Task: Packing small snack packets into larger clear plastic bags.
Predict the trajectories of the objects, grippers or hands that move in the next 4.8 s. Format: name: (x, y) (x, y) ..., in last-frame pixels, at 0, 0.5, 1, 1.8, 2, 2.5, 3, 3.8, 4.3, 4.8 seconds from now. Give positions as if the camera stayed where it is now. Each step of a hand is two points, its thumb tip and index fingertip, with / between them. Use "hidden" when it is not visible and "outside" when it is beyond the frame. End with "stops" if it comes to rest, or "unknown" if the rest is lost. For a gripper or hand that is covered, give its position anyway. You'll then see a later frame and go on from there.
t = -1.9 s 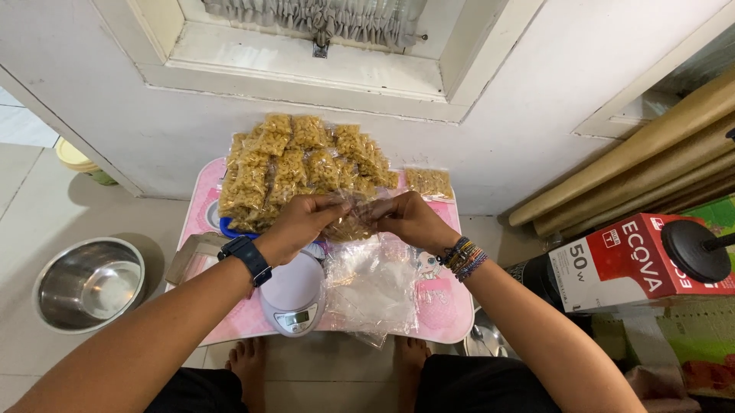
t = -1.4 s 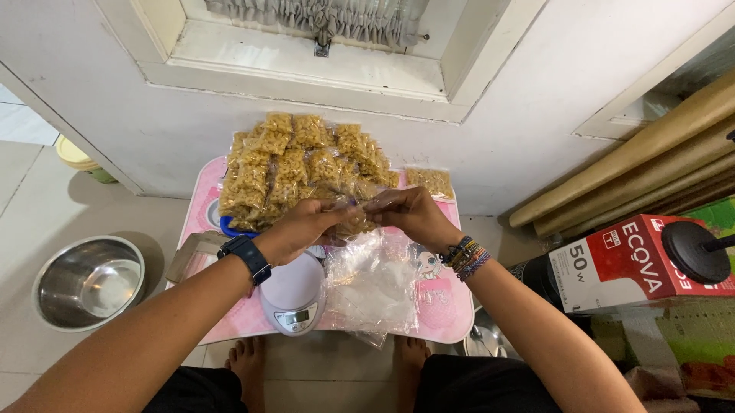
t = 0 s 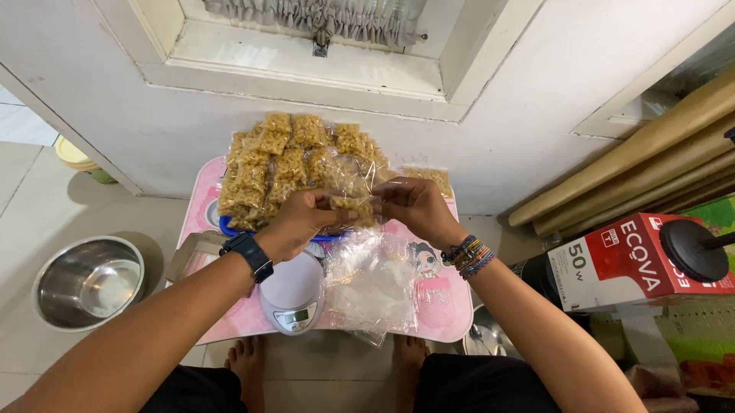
small yellow snack packet: hidden hidden hidden (391, 212) (389, 202) (402, 190) (406, 178) (386, 191) (378, 188) (363, 196)
left hand: (353, 215)/(346, 201) (348, 200)/(345, 190) (345, 184)/(334, 200) (348, 200)/(347, 199) (351, 202)/(348, 196) (345, 207)/(337, 188) (345, 213)/(336, 193) (347, 222)/(344, 203) (349, 225)/(346, 207) (350, 210)/(348, 212)
right hand: (376, 209)/(375, 192) (390, 182)/(391, 174) (376, 223)/(381, 205) (378, 217)/(384, 210) (382, 199)/(389, 201) (410, 202)/(408, 169) (411, 178)/(422, 174) (402, 181)/(406, 178) (406, 178)/(399, 178) (382, 196)/(379, 187)

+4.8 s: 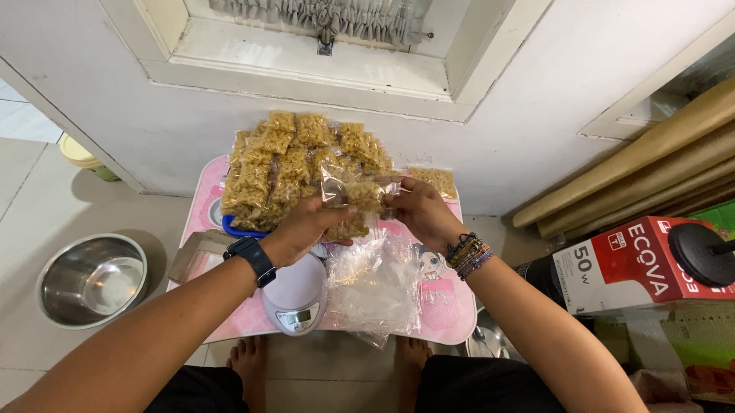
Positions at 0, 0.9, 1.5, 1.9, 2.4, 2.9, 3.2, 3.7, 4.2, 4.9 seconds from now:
small yellow snack packet: (366, 194) (358, 202) (349, 194) (349, 197) (347, 196) (343, 192) (344, 192) (342, 196) (347, 194) (350, 191)
left hand: (353, 208)/(351, 210) (355, 196)/(352, 216) (354, 187)/(343, 207) (348, 195)/(335, 214) (350, 187)/(336, 206) (353, 197)/(340, 207) (349, 196)/(340, 207) (358, 205)/(353, 203) (362, 210)/(357, 206) (363, 221)/(347, 214)
right hand: (386, 195)/(382, 185) (388, 191)/(369, 184) (384, 196)/(383, 187) (377, 210)/(367, 200) (376, 210)/(371, 198) (378, 211)/(374, 194) (378, 214)/(376, 197) (376, 218)/(373, 201) (376, 214)/(374, 202) (378, 210)/(379, 196)

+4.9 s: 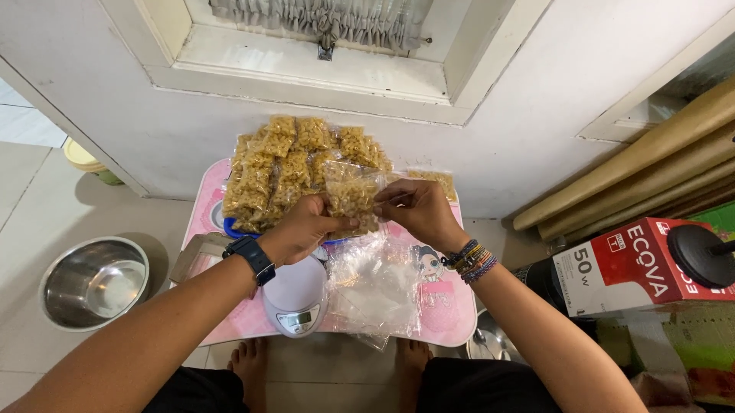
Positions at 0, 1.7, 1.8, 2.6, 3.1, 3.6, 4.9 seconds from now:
clear zip bag holding snack packets: (353, 200) (348, 202) (349, 204) (335, 203) (327, 194) (338, 208) (339, 200)
small yellow snack packet: (350, 193) (339, 190) (339, 191) (328, 188) (321, 187) (333, 196) (331, 191)
left hand: (363, 223)/(347, 216) (349, 198)/(341, 200) (350, 201)/(343, 202) (331, 200)/(330, 196) (330, 196)/(315, 209) (342, 204)/(334, 208) (341, 192)/(328, 201)
right hand: (378, 211)/(379, 198) (378, 199)/(382, 204) (383, 197)/(386, 204) (395, 189)/(397, 176) (410, 181)/(415, 171) (397, 187)/(401, 178) (394, 188)/(400, 183)

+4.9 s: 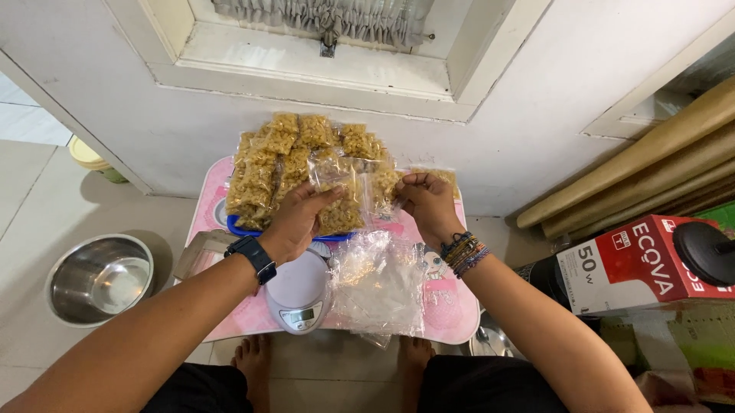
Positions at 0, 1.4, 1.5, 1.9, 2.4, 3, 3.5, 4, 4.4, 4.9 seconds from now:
clear zip bag holding snack packets: (343, 196) (350, 211) (350, 212) (346, 208) (346, 211) (347, 212) (347, 215) (346, 214) stops
small yellow snack packet: (386, 186) (357, 193) (356, 194) (353, 190) (346, 192) (347, 194) (345, 195) (344, 194) stops
left hand: (345, 187)/(332, 197) (343, 169)/(351, 189) (348, 177)/(349, 199) (348, 198)/(342, 206) (350, 202)/(344, 207) (350, 198)/(343, 211) (346, 197)/(331, 216) (345, 193)/(337, 211) (341, 186)/(329, 214) (357, 196)/(343, 206)
right hand: (398, 184)/(405, 179) (388, 198)/(377, 190) (390, 199)/(374, 189) (386, 206)/(378, 190) (379, 205)/(370, 190) (379, 207)/(373, 193) (379, 206)/(370, 192) (378, 209)/(371, 193) (378, 207)/(370, 192) (386, 202)/(375, 185)

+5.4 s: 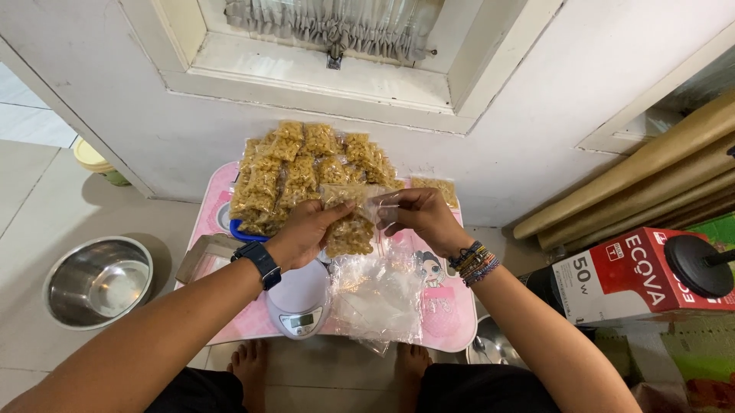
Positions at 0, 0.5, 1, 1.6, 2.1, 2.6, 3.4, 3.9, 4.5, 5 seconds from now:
left hand: (355, 203)/(332, 219) (355, 203)/(333, 221) (360, 208)/(336, 221) (358, 211)/(348, 212) (353, 207)/(348, 213) (351, 214)/(344, 222) (354, 215)/(343, 219) (359, 209)/(344, 222) (357, 208)/(348, 217) (359, 211)/(344, 214)

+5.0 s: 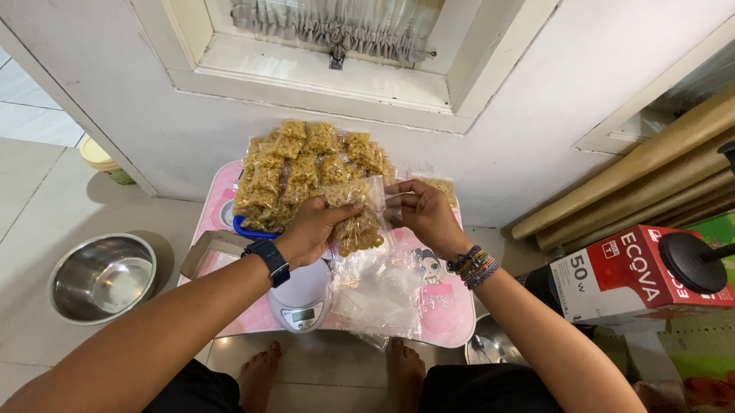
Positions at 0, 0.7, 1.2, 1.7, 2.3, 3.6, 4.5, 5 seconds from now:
clear zip bag holding snack packets: (357, 216) (357, 219) (359, 217) (354, 200) (360, 194) (367, 215) stops
small yellow snack packet: (349, 195) (350, 199) (352, 197) (337, 181) hidden hidden hidden hidden
left hand: (361, 207)/(346, 210) (365, 198)/(351, 216) (364, 211)/(351, 215) (360, 190)/(346, 199) (355, 190)/(350, 199) (356, 197)/(343, 211) (342, 191)/(351, 181) (332, 192)/(340, 191)
right hand: (390, 210)/(390, 191) (385, 211)/(388, 200) (389, 209)/(387, 198) (403, 177)/(422, 171) (388, 197)/(389, 197) (401, 198)/(395, 189) (411, 193)/(403, 185) (412, 198)/(403, 196)

